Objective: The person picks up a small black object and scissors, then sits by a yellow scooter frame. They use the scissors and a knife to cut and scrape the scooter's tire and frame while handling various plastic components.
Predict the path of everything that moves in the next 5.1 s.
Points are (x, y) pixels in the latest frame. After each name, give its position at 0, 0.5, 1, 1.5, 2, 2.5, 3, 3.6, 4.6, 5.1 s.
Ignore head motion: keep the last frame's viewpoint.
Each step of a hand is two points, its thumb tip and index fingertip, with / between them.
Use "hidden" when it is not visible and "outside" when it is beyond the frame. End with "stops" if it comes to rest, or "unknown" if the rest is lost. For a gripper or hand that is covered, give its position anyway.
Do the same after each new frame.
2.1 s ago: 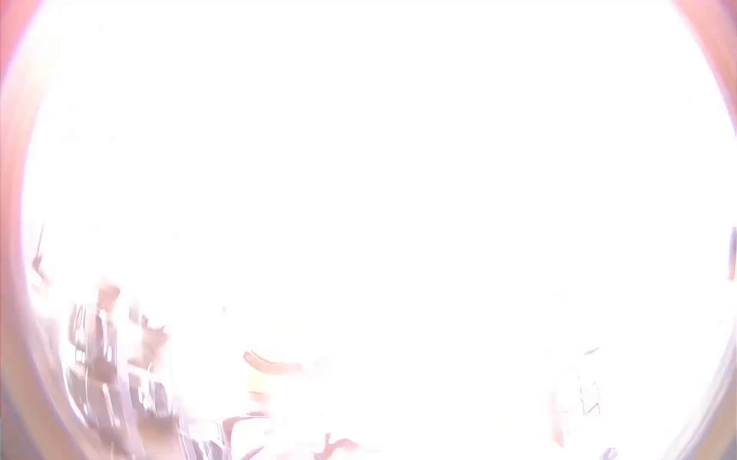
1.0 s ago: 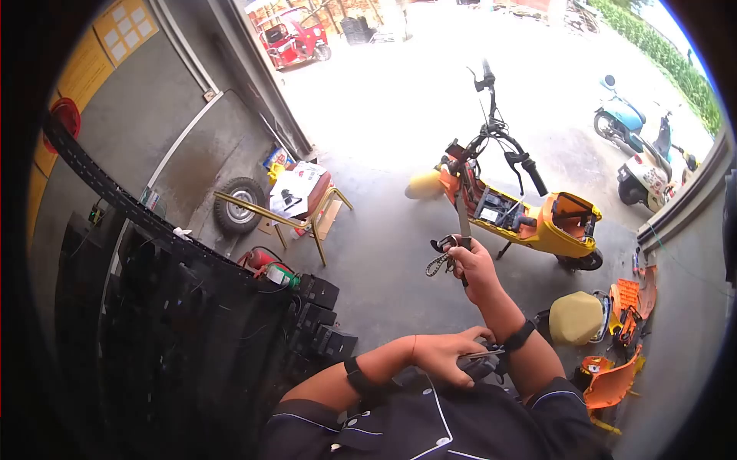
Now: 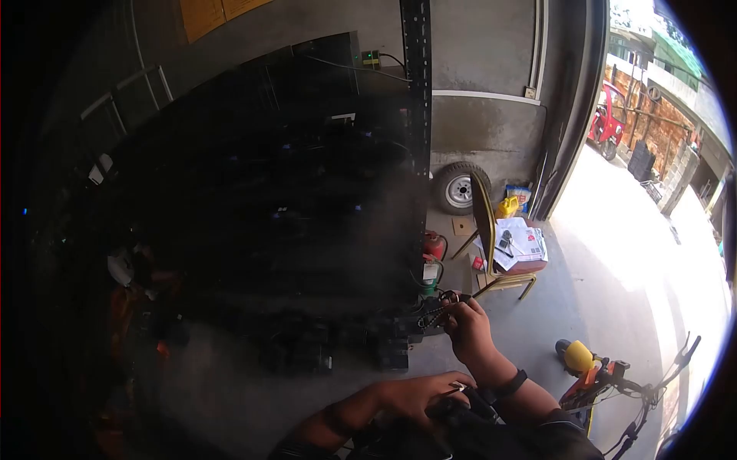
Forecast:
small black case: (447, 407) (490, 374) (487, 366) (485, 352) (494, 364) (499, 363) (534, 352) (547, 259) (470, 229) (516, 172)
blue-handled scissors: hidden hidden hidden hidden hidden hidden hidden (545, 274) (510, 207) (551, 162)
black-handled knife: (513, 318) (446, 256) (447, 248) (419, 248) (460, 258) (494, 267) (514, 263) (568, 276) (536, 243) (551, 213)
bunch of keys: (434, 310) (425, 294) (424, 287) (402, 297) hidden hidden hidden (549, 294) (522, 243) (522, 243)
left hand: (439, 431)/(470, 408) (496, 397)/(501, 362) (499, 379)/(500, 348) (491, 372)/(501, 343) (493, 382)/(510, 357) (499, 380)/(514, 354) (529, 363)/(547, 346) (550, 258)/(550, 259) (468, 220)/(467, 230) (511, 162)/(513, 172)
right hand: (448, 318)/(451, 304) (447, 275)/(441, 271) (449, 270)/(442, 262) (423, 265)/(417, 265) (466, 285)/(460, 282) (489, 280)/(484, 278) (515, 266)/(509, 263) (563, 279)/(562, 280) (535, 242)/(539, 245) (539, 223)/(534, 229)

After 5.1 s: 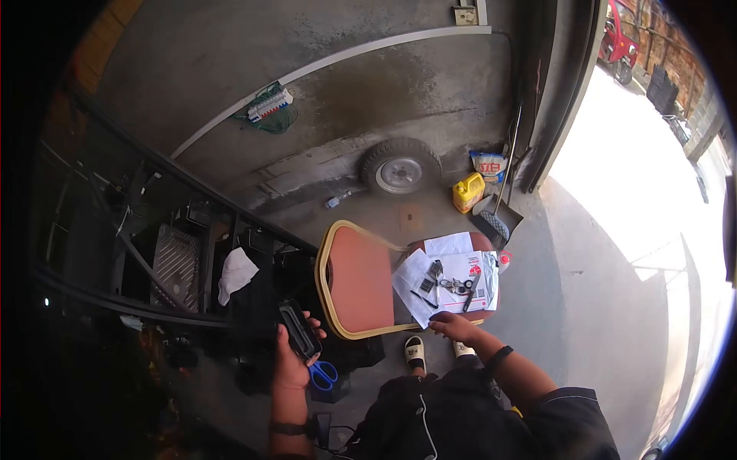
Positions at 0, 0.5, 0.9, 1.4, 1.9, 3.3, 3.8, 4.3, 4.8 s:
small black case: (299, 330) (382, 317) (308, 383) (215, 334) (256, 330) (286, 331) (272, 312) (273, 376) (275, 348)
blue-handled scissors: (320, 371) (431, 336) (472, 290) stops
left hand: (278, 323)/(307, 316) (370, 311)/(380, 304) (289, 376)/(305, 369) (195, 345)/(210, 325) (233, 333)/(250, 316) (267, 334)/(268, 330) (324, 392)/(307, 369) (325, 415)/(319, 406) (272, 407)/(263, 391)
right hand: (430, 326)/(430, 322) (448, 355)/(444, 333) (459, 315)/(478, 300) (336, 437)/(304, 418) (318, 450)/(288, 443) (268, 324)/(269, 326) (256, 307)/(258, 308) (253, 375)/(254, 370) (257, 346)/(256, 335)

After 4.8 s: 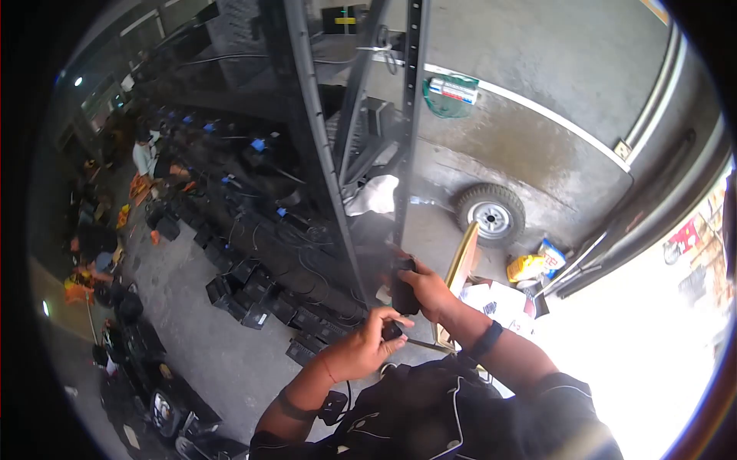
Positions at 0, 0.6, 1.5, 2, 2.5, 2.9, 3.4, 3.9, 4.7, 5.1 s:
small black case: (404, 285) (470, 300) (484, 343) (488, 343) (488, 343) (488, 343) hidden hidden hidden hidden
blue-handled scissors: (509, 336) (509, 336) (509, 336) (508, 338) (506, 339) (517, 339) (457, 358) (373, 375) outside outside
left hand: (403, 346)/(404, 322) (474, 320)/(473, 301) (332, 438)/(324, 431) (349, 443)/(340, 439) (356, 455)/(339, 452) (352, 453)/(345, 449) outside outside outside unknown
right hand: (401, 273)/(395, 262) (483, 283)/(470, 281) (494, 333)/(497, 333) (498, 339)/(508, 346) (498, 344)/(501, 347) (513, 339)/(513, 343) (498, 350)/(495, 355) (360, 374)/(364, 375) outside outside

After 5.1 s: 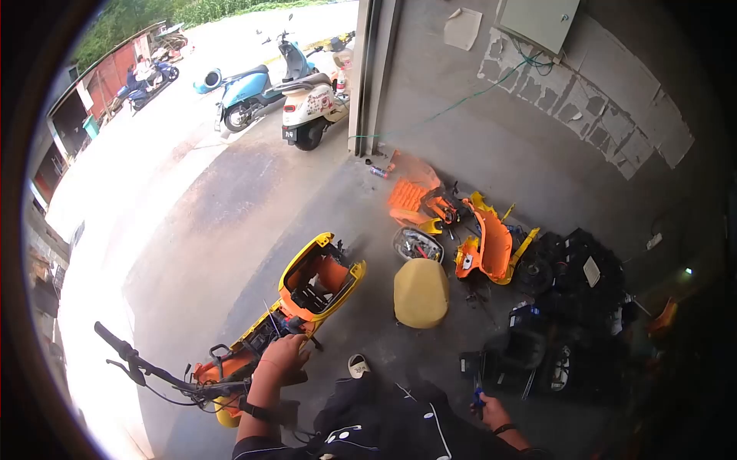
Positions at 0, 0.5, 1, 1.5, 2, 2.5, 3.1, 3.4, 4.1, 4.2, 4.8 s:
blue-handled scissors: (478, 393) (417, 247) (363, 199) (381, 205) (356, 201) (376, 200) (379, 222) (390, 194) (357, 210) (355, 201) (372, 194)
black-handled knife: hidden hidden hidden hidden (359, 207) (381, 209) (384, 199) (386, 193) (353, 212) (351, 203) (367, 195)
left hand: (308, 353)/(303, 341) (256, 324)/(249, 315) (313, 281)/(309, 283) (398, 291)/(398, 298) (335, 272)/(330, 271) (338, 274)/(331, 270) (337, 270)/(332, 267) (336, 271)/(332, 270) (334, 274)/(333, 274) (334, 273)/(332, 273) (340, 248)/(338, 245)
right hand: (481, 390)/(475, 393) (423, 250)/(421, 256) (369, 201)/(370, 206) (388, 202)/(388, 208) (360, 203)/(359, 207) (378, 203)/(377, 206) (384, 228)/(379, 230) (394, 200)/(391, 202) (360, 209)/(358, 213) (359, 202)/(357, 206) (375, 199)/(373, 200)

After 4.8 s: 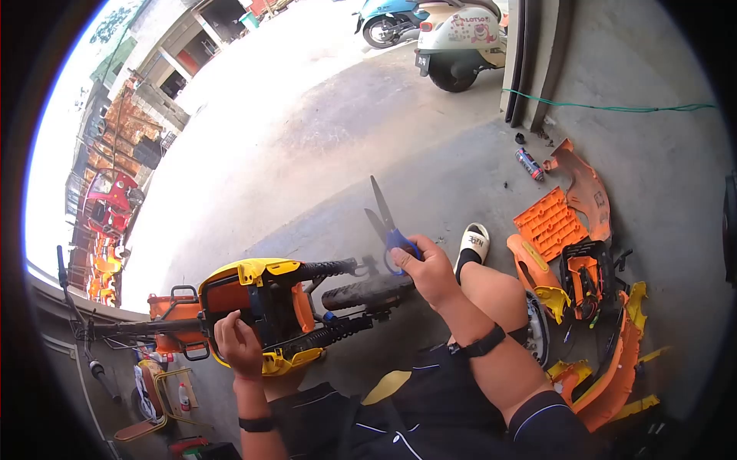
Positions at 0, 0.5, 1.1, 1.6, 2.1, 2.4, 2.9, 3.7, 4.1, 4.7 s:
blue-handled scissors: (393, 236) (301, 293) (230, 304) (237, 314) (232, 315) (231, 315) (232, 316) (228, 308) stops
black-handled knife: (382, 232) (318, 307) (380, 234) (376, 275) (357, 269) (355, 271) (361, 289) (345, 281) (343, 287) (347, 281)
left hand: (237, 321)/(237, 312) (316, 293)/(324, 285) (232, 299)/(247, 299) (240, 311)/(250, 307) (234, 313)/(243, 308) (233, 314)/(243, 308) (234, 314)/(244, 308) (231, 306)/(241, 311) stops
right hand: (394, 252)/(393, 249) (327, 313)/(321, 296) (381, 244)/(383, 244) (378, 276)/(386, 281) (353, 260)/(351, 270) (350, 263)/(350, 274) (363, 288)/(370, 293) (357, 278)/(347, 279) (353, 280)/(345, 280) (355, 275)/(348, 274)

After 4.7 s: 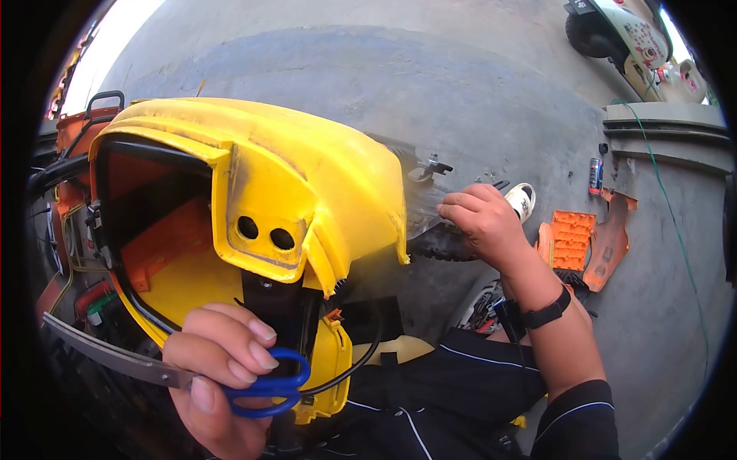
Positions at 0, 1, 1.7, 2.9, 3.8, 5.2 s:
left hand: (212, 389)/(235, 377) (208, 391)/(237, 373) (216, 403)/(242, 374) (220, 399)/(250, 382) (215, 395)/(246, 369) (210, 390)/(239, 365)

